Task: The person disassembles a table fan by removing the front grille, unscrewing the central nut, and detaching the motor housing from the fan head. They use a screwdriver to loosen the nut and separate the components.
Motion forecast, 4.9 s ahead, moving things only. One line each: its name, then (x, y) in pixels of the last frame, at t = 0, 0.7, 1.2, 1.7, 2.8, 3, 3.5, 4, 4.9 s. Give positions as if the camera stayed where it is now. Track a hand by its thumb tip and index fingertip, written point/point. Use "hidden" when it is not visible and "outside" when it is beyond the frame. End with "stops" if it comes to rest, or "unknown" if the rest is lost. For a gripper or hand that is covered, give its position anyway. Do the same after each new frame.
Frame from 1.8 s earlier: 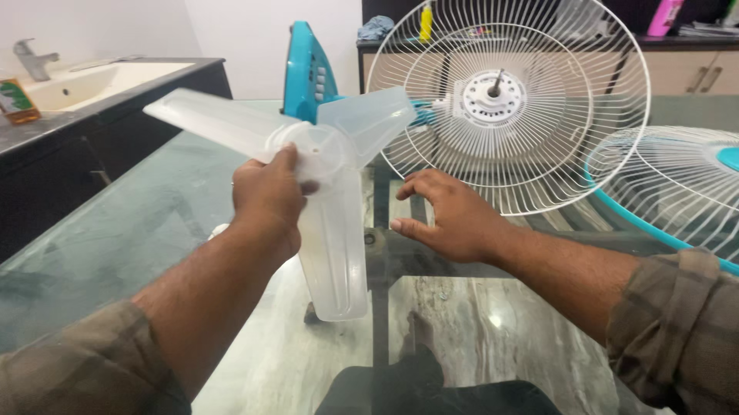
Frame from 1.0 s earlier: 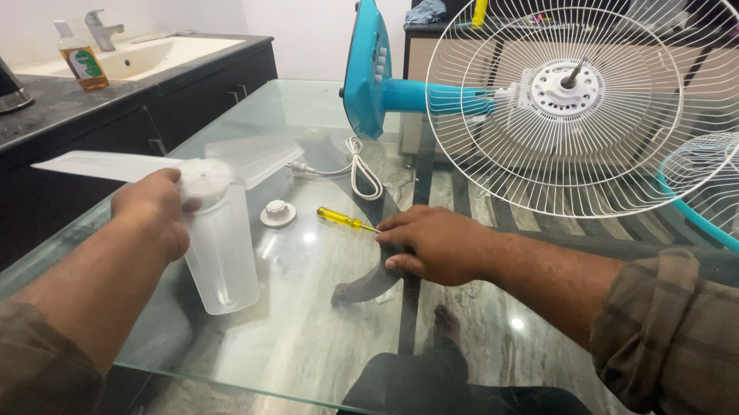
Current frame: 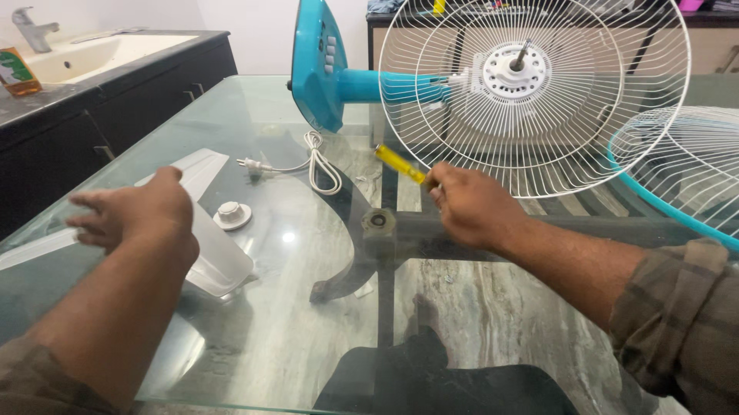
yellow screwdriver: (404, 167) (685, 132) (652, 144) (669, 150) (734, 67) (576, 127) (456, 159) (325, 201) hidden
teal table fan with white rear grille: (464, 81) (464, 81) (460, 80) (462, 81) (450, 104) (450, 104) (450, 104) (450, 104) (457, 98)
left hand: (174, 175)/(62, 201) (402, 144)/(397, 151) (415, 145)/(405, 155) (410, 159)/(402, 166) (387, 171)/(341, 159) (444, 153)/(409, 117) (450, 166)/(440, 163) (335, 212)/(320, 204) (467, 181)/(458, 105)
right hand: (436, 193)/(436, 196) (612, 158)/(619, 175) (591, 178)/(603, 178) (604, 185)/(626, 185) (680, 109)/(717, 132) (568, 155)/(606, 164) (488, 202)/(501, 151) (504, 205)/(510, 148) (517, 175)/(526, 105)

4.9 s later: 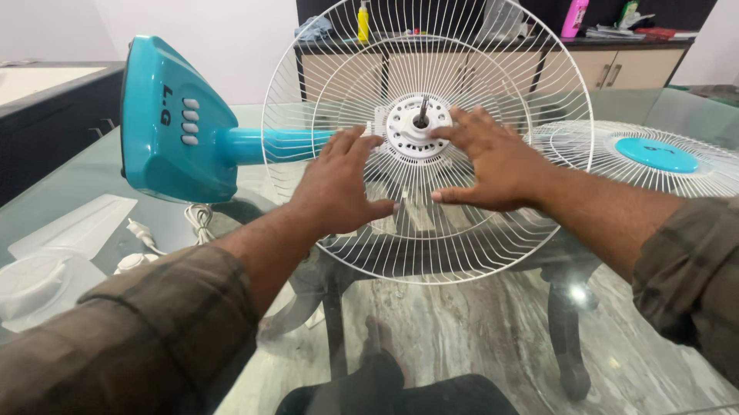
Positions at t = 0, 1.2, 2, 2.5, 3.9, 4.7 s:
white plastic grille lock nut: (420, 124) (420, 124) (420, 124) (408, 123) (401, 125) (405, 129)
left hand: (390, 209)/(374, 137) (412, 190)/(398, 128) (305, 193)/(291, 178) (280, 146)/(280, 152) (274, 165)/(271, 123) (286, 156)/(267, 141)
right hand: (436, 198)/(437, 133) (434, 200)/(440, 141) (431, 174)/(454, 120) (409, 156)/(433, 105) (400, 130)/(434, 116) (423, 144)/(435, 105)

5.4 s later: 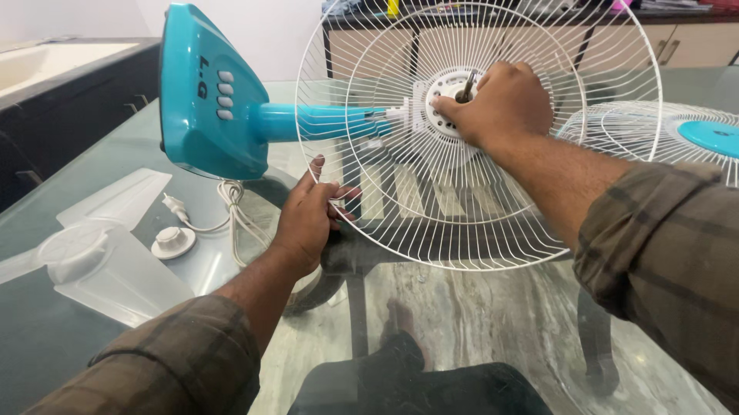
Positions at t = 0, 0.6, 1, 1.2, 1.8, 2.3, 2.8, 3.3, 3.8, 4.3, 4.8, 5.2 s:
left hand: (331, 186)/(322, 159) (328, 181)/(322, 155) (326, 182)/(321, 155) (328, 185)/(322, 157) (327, 183)/(321, 156) (304, 123)/(285, 117) (303, 109)/(307, 114) stops
right hand: (437, 106)/(485, 98) (470, 122)/(448, 94) (460, 119)/(485, 89) (436, 120)/(484, 91) (444, 125)/(458, 91) (445, 116)/(462, 83) (448, 118)/(460, 90) (490, 97)/(450, 98) (443, 120)/(468, 86) (460, 127)/(478, 84) (459, 122)/(487, 82) (469, 117)/(486, 70)

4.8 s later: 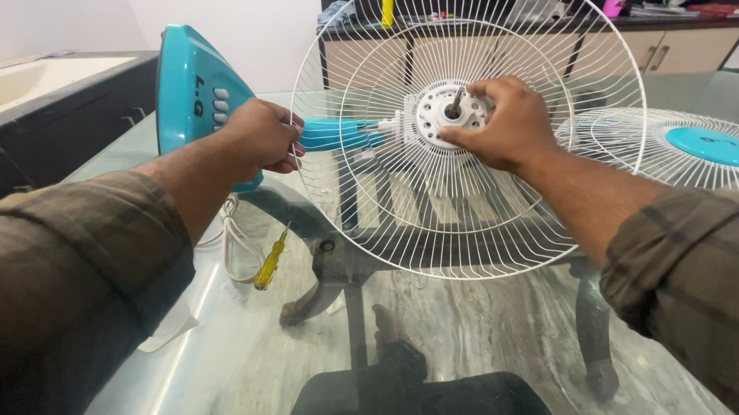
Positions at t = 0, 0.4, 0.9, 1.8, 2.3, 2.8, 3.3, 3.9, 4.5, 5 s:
right hand: (452, 136)/(478, 97) (461, 131)/(477, 86) (489, 120)/(484, 93) (446, 134)/(476, 97) (475, 121)/(482, 97) (465, 130)/(479, 101) (441, 139)/(482, 101) (478, 119)/(481, 102) (465, 132)/(483, 105) (487, 121)/(489, 100)

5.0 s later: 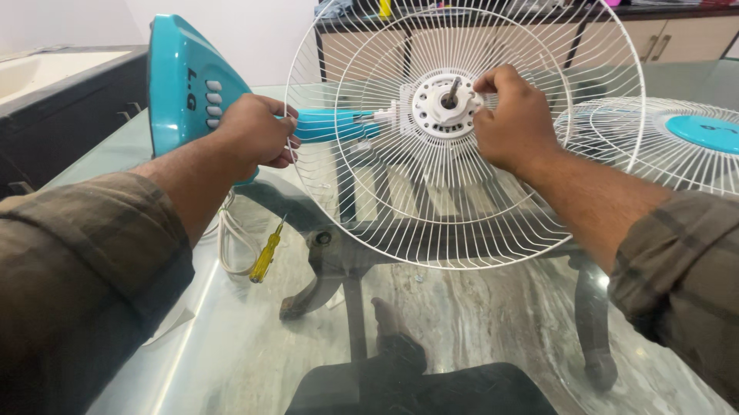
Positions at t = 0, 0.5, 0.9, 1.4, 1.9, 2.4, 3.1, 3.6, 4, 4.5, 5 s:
left hand: (294, 121)/(300, 123) (300, 124)/(279, 115) (356, 131)/(325, 88) (438, 173)/(407, 95) (445, 172)/(429, 80) (450, 174)/(422, 99) (450, 171)/(429, 94) (450, 168)/(428, 92) (448, 170)/(426, 116) (445, 166)/(435, 129) (446, 169)/(447, 134)
right hand: (481, 109)/(482, 88) (583, 114)/(617, 83) (612, 150)/(584, 164) (601, 154)/(560, 184) stops

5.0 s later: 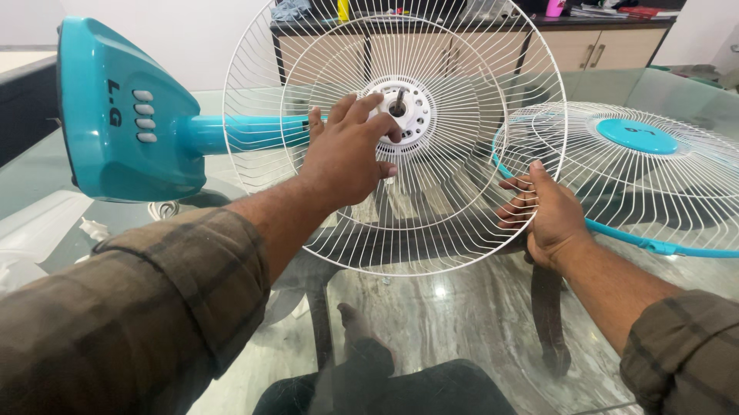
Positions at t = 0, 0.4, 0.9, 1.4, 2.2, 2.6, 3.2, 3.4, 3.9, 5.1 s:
left hand: (395, 175)/(394, 141) (398, 174)/(389, 132) (387, 170)/(396, 109) (249, 132)/(190, 104) (255, 187)/(267, 179) (257, 188)/(268, 177) (258, 186)/(269, 177) (258, 186)/(269, 175) (257, 187)/(268, 175) (253, 183)/(266, 173)
right hand: (540, 161)/(503, 185) (540, 161)/(504, 184) (541, 162)/(505, 185) (542, 161)/(505, 185) (543, 165)/(517, 180) (550, 162)/(548, 171) (463, 160)/(494, 143) (397, 140)/(440, 109) (387, 134)/(407, 98) (384, 135)/(393, 98)

